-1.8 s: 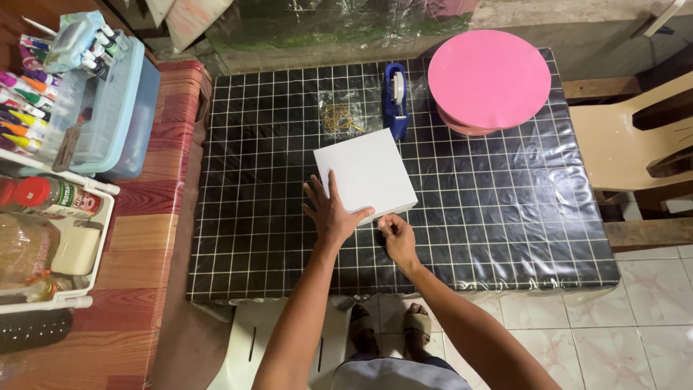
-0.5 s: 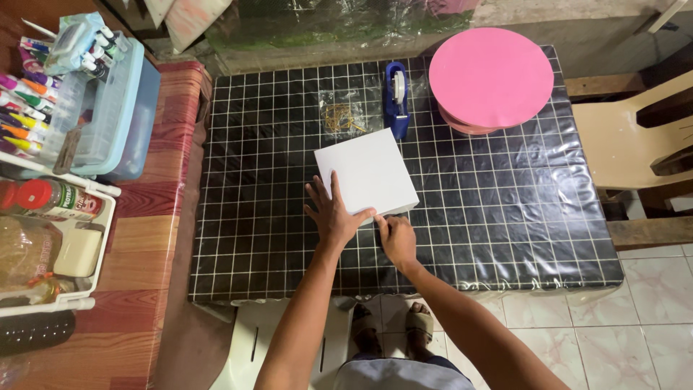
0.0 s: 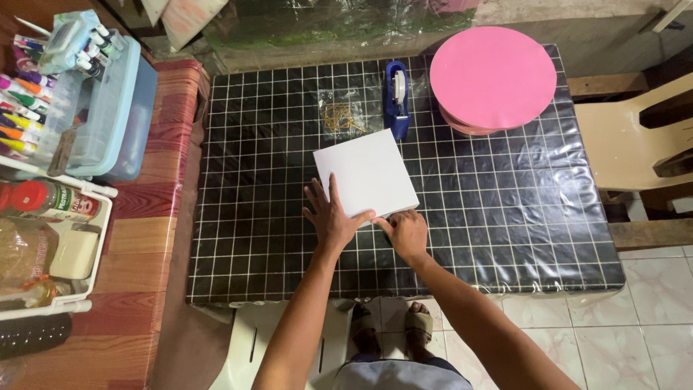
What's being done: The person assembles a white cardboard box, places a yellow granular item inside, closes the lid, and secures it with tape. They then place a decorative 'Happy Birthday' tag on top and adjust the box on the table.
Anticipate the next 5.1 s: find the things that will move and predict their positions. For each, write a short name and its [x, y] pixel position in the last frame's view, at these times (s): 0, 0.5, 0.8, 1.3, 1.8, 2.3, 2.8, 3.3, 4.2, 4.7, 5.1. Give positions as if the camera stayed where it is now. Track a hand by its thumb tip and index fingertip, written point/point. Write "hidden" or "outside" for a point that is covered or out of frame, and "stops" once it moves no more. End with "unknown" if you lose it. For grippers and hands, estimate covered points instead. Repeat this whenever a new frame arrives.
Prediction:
gold Happy Birthday topper in clear wrapper: [340, 118] [340, 118] [340, 118] [340, 118] [325, 102] [344, 161] [354, 176] [347, 172] [354, 178] stops
right hand: [372, 224]/[398, 233] [374, 220]/[390, 221] [408, 223]/[427, 226] [464, 198]/[478, 210] [468, 198]/[480, 211] [447, 192]/[458, 203] [466, 198]/[479, 210] [489, 200]/[501, 214] [402, 137]/[418, 124] [397, 125]/[401, 114] [405, 108]/[399, 107]

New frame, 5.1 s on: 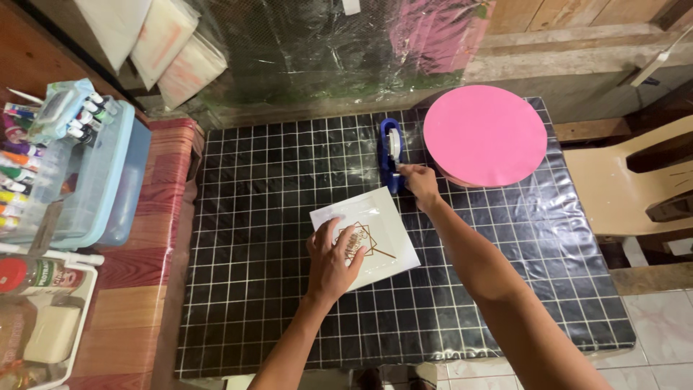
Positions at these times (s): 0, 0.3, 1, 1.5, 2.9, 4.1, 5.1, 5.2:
strip of clear tape: [395, 166] [395, 170] [410, 202] [407, 202] [410, 207] [410, 211] [376, 206] [363, 215]
left hand: [365, 249]/[351, 227] [371, 230]/[359, 212] [398, 172]/[375, 162] [403, 176]/[379, 163] [404, 174]/[384, 167] [397, 179]/[395, 178] [335, 193]/[334, 193] [321, 211]/[321, 209]
right hand: [404, 169]/[398, 168] [404, 174]/[399, 173] [423, 224]/[422, 223] [419, 225]/[416, 226] [423, 237]/[420, 238] [424, 231]/[423, 231] [417, 214]/[414, 215] [402, 213]/[400, 213]

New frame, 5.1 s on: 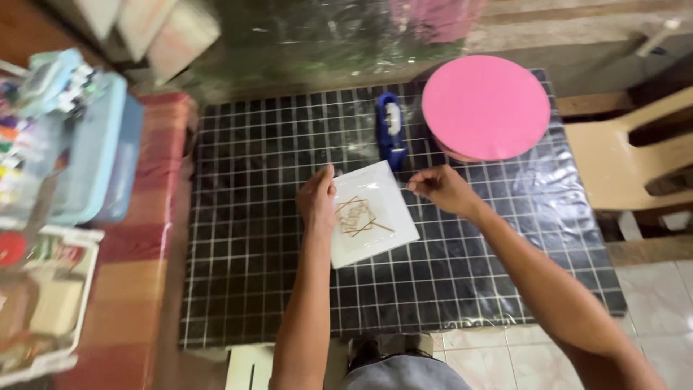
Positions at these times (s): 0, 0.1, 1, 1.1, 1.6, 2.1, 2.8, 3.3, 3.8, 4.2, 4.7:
strip of clear tape: [371, 182] [358, 191] [354, 211] [355, 210] [354, 210] [354, 210] [355, 211] hidden hidden hidden hidden
left hand: [330, 169]/[330, 168] [316, 187]/[316, 184] [317, 222]/[314, 224] [318, 222]/[315, 225] [318, 222]/[316, 225] [317, 222]/[315, 226] [321, 224]/[293, 227] [372, 234]/[353, 211] [357, 233]/[340, 214] [340, 242]/[322, 224] [324, 253]/[326, 242]
right hand: [412, 189]/[409, 191] [397, 189]/[395, 189] [389, 199]/[395, 179] [389, 197]/[395, 178] [389, 198]/[394, 179] [389, 198]/[393, 181] [390, 200]/[400, 184] [365, 233]/[360, 205] [377, 225]/[372, 204] [396, 225]/[401, 200] [415, 218]/[401, 224]

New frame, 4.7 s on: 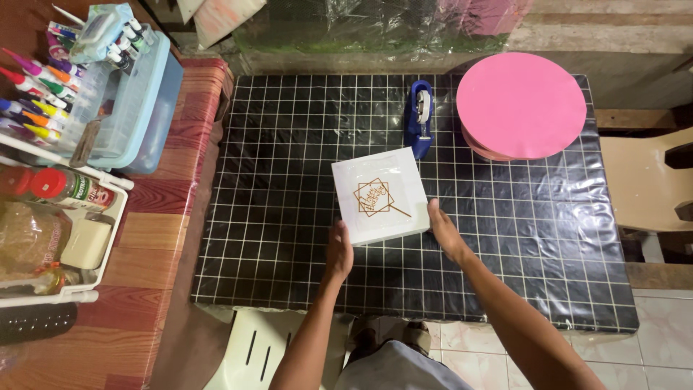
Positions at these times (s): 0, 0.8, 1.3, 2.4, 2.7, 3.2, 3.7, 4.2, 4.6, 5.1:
white cardboard box: [381, 196] [407, 226] [458, 198] [481, 188] [462, 220] [487, 162] [516, 155] [512, 145] [505, 171] [538, 169]
gold Happy Birthday topper in clear wrapper: [374, 197] [397, 220] [443, 187] [475, 175] [459, 211] [498, 150] [528, 133] [523, 125] [526, 162] [572, 145]
left hand: [341, 222]/[343, 214] [362, 245]/[367, 242] [396, 221]/[409, 209] [389, 175]/[430, 176] [394, 186]/[425, 192] [399, 174]/[420, 166] [427, 160]/[471, 152] [419, 170]/[456, 148] [398, 188]/[447, 172] [385, 150]/[467, 175]
right hand: [434, 201]/[419, 207] [453, 232]/[436, 235] [525, 208]/[493, 203] [580, 175]/[541, 169] [560, 186]/[520, 186] [664, 146]/[565, 141] [606, 158]/[562, 141] [639, 241]/[577, 190] [594, 227]/[573, 198] [681, 150]/[607, 129]

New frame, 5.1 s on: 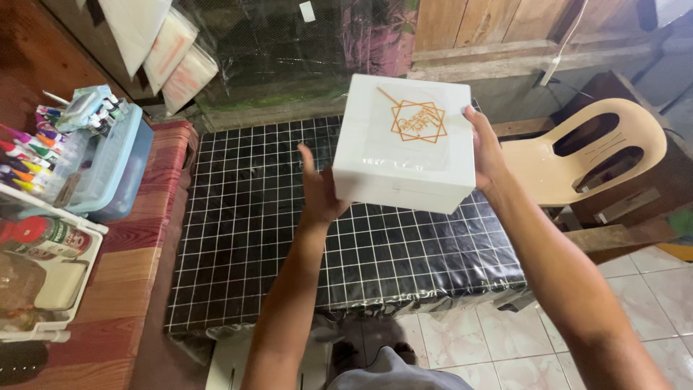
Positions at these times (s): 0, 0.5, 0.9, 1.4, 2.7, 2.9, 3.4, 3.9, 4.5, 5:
white cardboard box: [406, 143] [394, 152] [387, 130] [377, 149] [393, 171] [393, 173] [369, 175] [372, 176] [387, 163] [382, 172]
gold Happy Birthday topper in clear wrapper: [418, 121] [399, 129] [391, 109] [380, 130] [386, 151] [384, 152] [359, 158] [365, 162] [376, 153] [371, 166]
left hand: [301, 151]/[360, 156] [333, 158]/[356, 175] [323, 154]/[351, 148] [347, 189]/[344, 169] [328, 172]/[349, 175] [335, 173]/[353, 183] [332, 191]/[338, 190] [338, 205]/[337, 197] [305, 163]/[327, 167] [331, 183]/[335, 185]
right hand: [469, 107]/[437, 109] [447, 114]/[414, 121] [473, 108]/[427, 119] [419, 166]/[426, 159] [442, 144]/[422, 148] [443, 141]/[417, 147] [459, 175]/[435, 185] [418, 182]/[413, 178] [438, 149]/[431, 150] [427, 153]/[419, 159]

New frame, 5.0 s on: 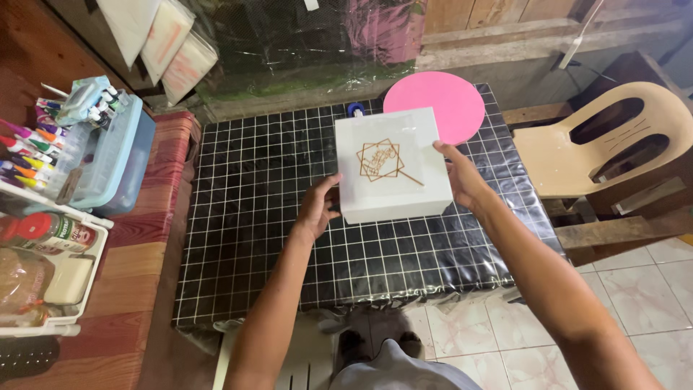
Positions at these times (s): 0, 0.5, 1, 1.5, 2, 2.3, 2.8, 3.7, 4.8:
white cardboard box: [392, 165] [374, 199] stops
gold Happy Birthday topper in clear wrapper: [380, 159] [365, 196] stops
left hand: [339, 177]/[343, 178] [332, 202]/[338, 212] [338, 202]/[352, 207] [335, 202]/[350, 203] [330, 198]/[343, 203] [320, 186]/[311, 183] [342, 226]/[310, 187] [326, 234]/[298, 179] [334, 235]/[294, 183]
right hand: [440, 145]/[430, 150] [411, 183]/[405, 189] [410, 182]/[401, 193] [407, 182]/[394, 191] [407, 181]/[398, 192] [416, 177]/[419, 176] [416, 193]/[424, 174] [422, 213]/[438, 174] [456, 207]/[478, 159]

